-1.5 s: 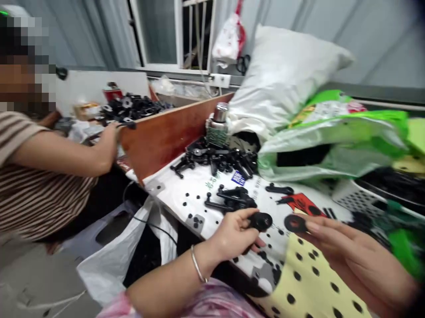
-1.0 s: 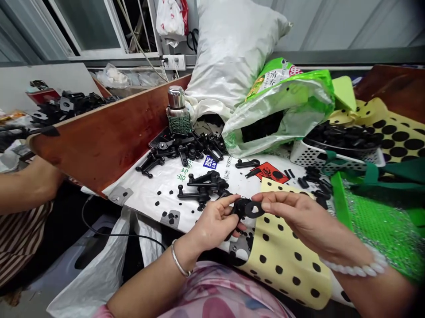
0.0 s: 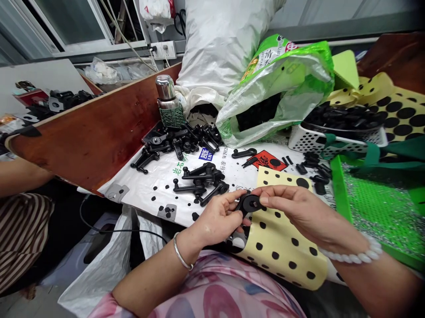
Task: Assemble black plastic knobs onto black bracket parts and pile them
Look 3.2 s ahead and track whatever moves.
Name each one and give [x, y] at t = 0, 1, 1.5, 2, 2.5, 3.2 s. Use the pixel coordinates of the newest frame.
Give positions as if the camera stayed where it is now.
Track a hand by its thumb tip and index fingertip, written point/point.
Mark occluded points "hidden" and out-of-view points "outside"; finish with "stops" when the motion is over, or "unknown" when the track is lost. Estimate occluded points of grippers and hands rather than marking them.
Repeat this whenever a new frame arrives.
black plastic crank bracket: [242, 208] [249, 207] [250, 207] [252, 210] [248, 212] hidden
left hand: [246, 217]/[250, 192] [262, 209]/[254, 196] [262, 210]/[252, 195] [261, 210]/[258, 198] [257, 203]/[253, 203] [221, 185]/[221, 167]
right hand: [258, 198]/[257, 202] [263, 200]/[264, 204] [266, 201]/[268, 208] [259, 198]/[260, 202] [254, 212]/[252, 204] [304, 190]/[296, 189]

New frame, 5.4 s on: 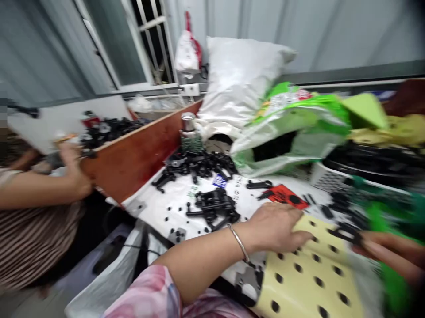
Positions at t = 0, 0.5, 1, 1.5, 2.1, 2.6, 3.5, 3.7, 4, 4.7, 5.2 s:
black plastic crank bracket: [163, 179] [167, 172] [233, 218] [286, 259] [273, 254] [270, 254] [274, 259] [275, 260] [277, 259] [276, 266] [279, 263]
round black pad: hidden hidden [292, 199] [293, 213] [324, 231] [293, 255] [290, 258] stops
left hand: [306, 236]/[298, 214] [171, 179]/[168, 177] [233, 220]/[234, 220] [283, 263]/[281, 231] [286, 254]/[278, 232] [287, 273]/[278, 237] [292, 281]/[287, 245] [291, 280]/[289, 247] [297, 271]/[288, 246] [285, 256]/[285, 246] [289, 247]/[286, 246]

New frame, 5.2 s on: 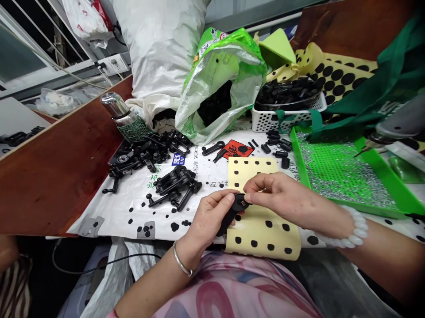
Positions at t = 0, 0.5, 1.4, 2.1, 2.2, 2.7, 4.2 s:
black plastic crank bracket: [231, 212] [231, 208] [209, 208] hidden hidden hidden hidden
round black pad: [241, 201] [238, 200] [214, 203] hidden hidden hidden hidden
bunch of black crank brackets: [177, 187] [177, 187] [177, 187] [174, 185] [172, 183] [175, 173] [226, 156]
left hand: [238, 193]/[241, 193] [234, 193]/[237, 192] [207, 192]/[213, 191] [168, 183]/[166, 159] [169, 181]/[172, 161] [171, 174]/[166, 153] [219, 172]/[206, 149]
right hand: [243, 195]/[246, 201] [244, 191]/[246, 194] [224, 193]/[223, 198] [170, 186]/[172, 197] [167, 175]/[164, 186] [158, 166]/[162, 167] [206, 161]/[215, 151]

